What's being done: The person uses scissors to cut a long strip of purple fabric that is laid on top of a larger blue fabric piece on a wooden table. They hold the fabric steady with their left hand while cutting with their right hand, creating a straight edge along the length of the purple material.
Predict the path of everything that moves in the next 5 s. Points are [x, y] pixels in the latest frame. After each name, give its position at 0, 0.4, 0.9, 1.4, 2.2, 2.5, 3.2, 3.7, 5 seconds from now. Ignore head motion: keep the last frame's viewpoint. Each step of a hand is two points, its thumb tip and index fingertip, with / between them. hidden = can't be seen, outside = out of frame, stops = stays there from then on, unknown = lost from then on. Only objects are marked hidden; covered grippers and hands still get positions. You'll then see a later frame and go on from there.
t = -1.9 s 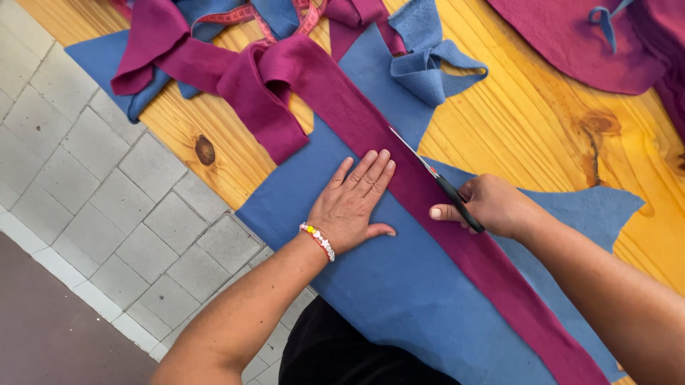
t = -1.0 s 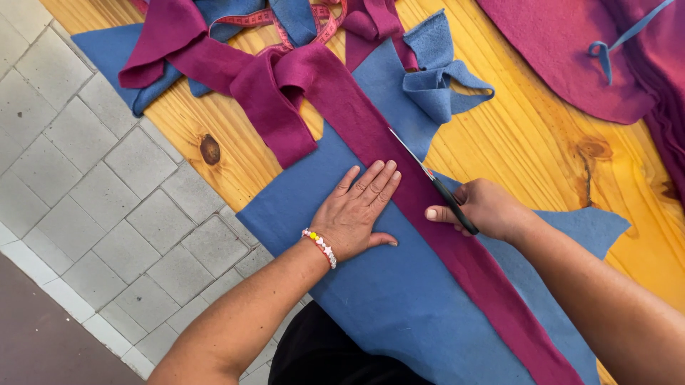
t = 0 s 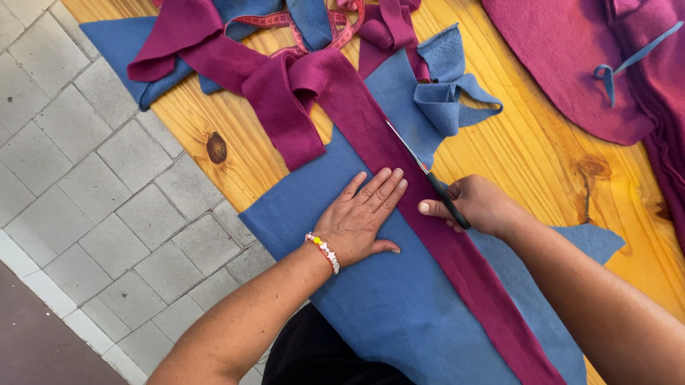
black-handled scissors: [430, 176] [428, 170] [424, 165] [424, 168] [420, 164] [418, 161] [414, 151] [409, 144] [393, 128]
small folded purple fabric scrap: [390, 35] [390, 35] [390, 35] [399, 18] [396, 12] stops
left hand: [398, 253]/[405, 183] [398, 253]/[405, 183] [398, 256]/[404, 183] [365, 47]/[381, 45] [382, 199]/[359, 126] stops
right hand: [416, 211]/[446, 222] [415, 203]/[444, 214] [411, 198]/[440, 209] [408, 198]/[443, 213] [408, 196]/[432, 207] [405, 194]/[431, 206] [402, 184]/[428, 196] [396, 176]/[423, 188] [378, 156]/[404, 174]

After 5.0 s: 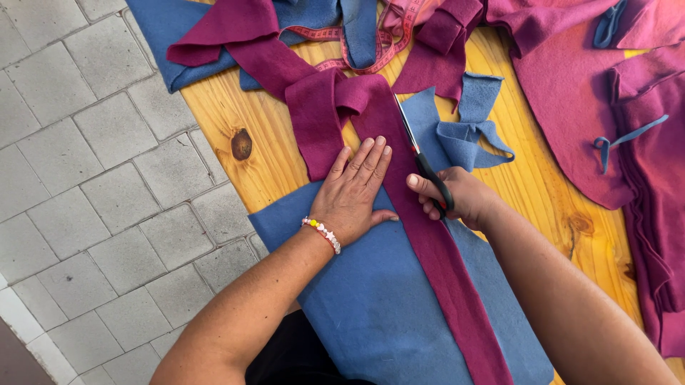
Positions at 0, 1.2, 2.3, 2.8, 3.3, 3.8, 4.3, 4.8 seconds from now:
black-handled scissors: [420, 156] [419, 145] outside outside outside outside outside outside
triangular blue fabric piece: [501, 291] [501, 291] [501, 291] [527, 308] [538, 309] [538, 309] [539, 318] outside
twisted blue fabric scrap: [458, 137] [458, 137] [458, 137] [458, 137] [458, 137] [535, 179] [543, 239] [551, 222]
left hand: [396, 222]/[391, 149] [397, 222]/[390, 151] [453, 304]/[470, 274] [532, 323]/[567, 295] [514, 238]/[537, 207] [528, 210]/[538, 202] [532, 287]/[537, 279] outside
right hand: [402, 180]/[421, 201] [404, 171]/[421, 192] outside outside outside outside outside outside

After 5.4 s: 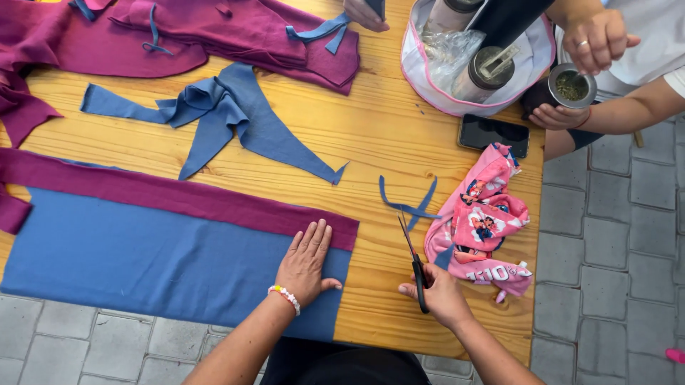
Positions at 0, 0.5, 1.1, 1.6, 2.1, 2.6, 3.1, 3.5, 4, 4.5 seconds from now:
black-handled scissors: [415, 260] [399, 269] [406, 265] [388, 256] [377, 253] [380, 250] [372, 250] [365, 249] [354, 249] [351, 249]
left hand: [343, 287]/[331, 228] [353, 283]/[338, 225] [347, 312]/[332, 266] [368, 299]/[344, 261] [366, 298]/[342, 263] stops
right hand: [399, 289]/[413, 281] [395, 305]/[406, 302] [419, 293]/[435, 283] [404, 281]/[417, 273] [394, 277]/[407, 269] [397, 274]/[412, 265] [386, 275]/[402, 265] [380, 273]/[395, 265] [366, 274]/[384, 268] [364, 273]/[382, 267]

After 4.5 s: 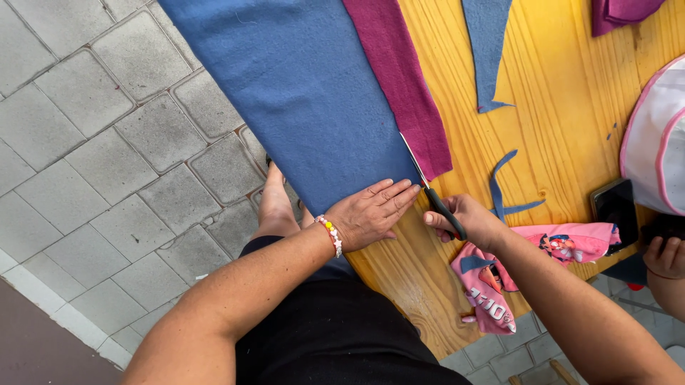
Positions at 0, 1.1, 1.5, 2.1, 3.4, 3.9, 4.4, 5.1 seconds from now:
black-handled scissors: [428, 188] [423, 174] [419, 165] [419, 156] [410, 131] [406, 122] [403, 112] [390, 93]
left hand: [397, 236]/[415, 197] [398, 220]/[408, 195] [398, 215]/[406, 196] stops
right hand: [420, 220]/[437, 230] [414, 204]/[432, 217] [411, 193]/[428, 207] [412, 186]/[431, 198] [399, 161]/[421, 175] [395, 152]/[417, 165] [394, 143]/[416, 157] [377, 125]/[401, 142]

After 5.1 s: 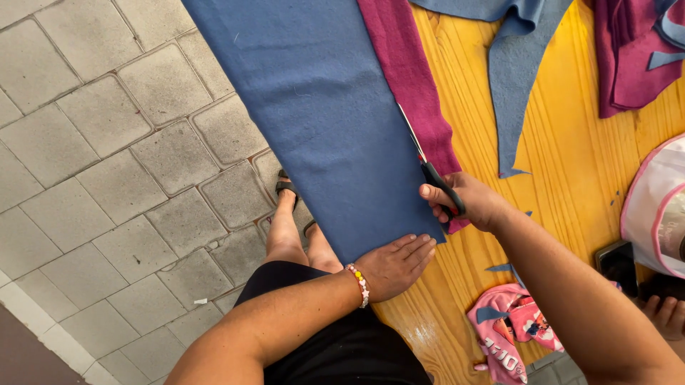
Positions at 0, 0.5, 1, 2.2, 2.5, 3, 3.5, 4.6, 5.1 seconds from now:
black-handled scissors: [426, 164] [423, 154] [420, 145] [410, 120] [411, 117] [406, 104] [399, 89] [388, 68] [396, 86]
left hand: [422, 271]/[433, 253] [421, 270]/[433, 253] [420, 271]/[433, 253] [417, 272]/[433, 253] [416, 271]/[433, 254] [418, 271]/[433, 253] [417, 270]/[433, 252] [416, 288]/[436, 255] [296, 137]/[352, 75]
right hand: [414, 191]/[433, 206] [413, 180]/[432, 196] [412, 173]/[432, 188] [402, 147]/[425, 167] [401, 143]/[426, 164] [397, 132]/[419, 153] [392, 115]/[412, 140] [376, 95]/[400, 121] [383, 114]/[403, 127]

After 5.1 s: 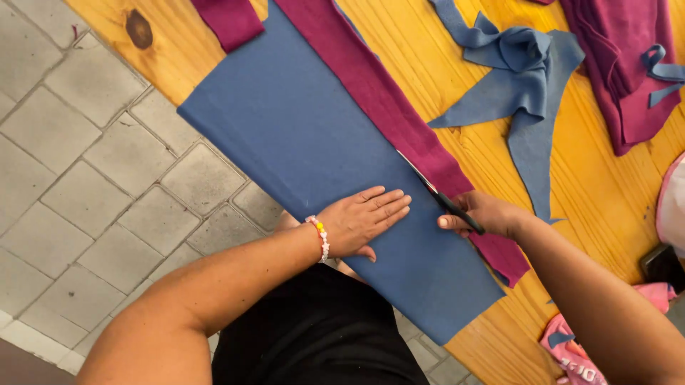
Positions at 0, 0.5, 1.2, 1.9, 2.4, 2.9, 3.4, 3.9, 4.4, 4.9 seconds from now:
black-handled scissors: [439, 196] [432, 192] [428, 181] [416, 167] [412, 161] [407, 154] [401, 148] [392, 139] [386, 132] [380, 125]
right hand: [436, 225]/[453, 227] [427, 223]/[446, 225] [427, 213]/[449, 214] [412, 202]/[434, 204] [408, 194]/[431, 198] [404, 186]/[426, 190] [396, 179]/[419, 184] [386, 170]/[410, 176] [383, 160]/[406, 168] [377, 151]/[399, 162]

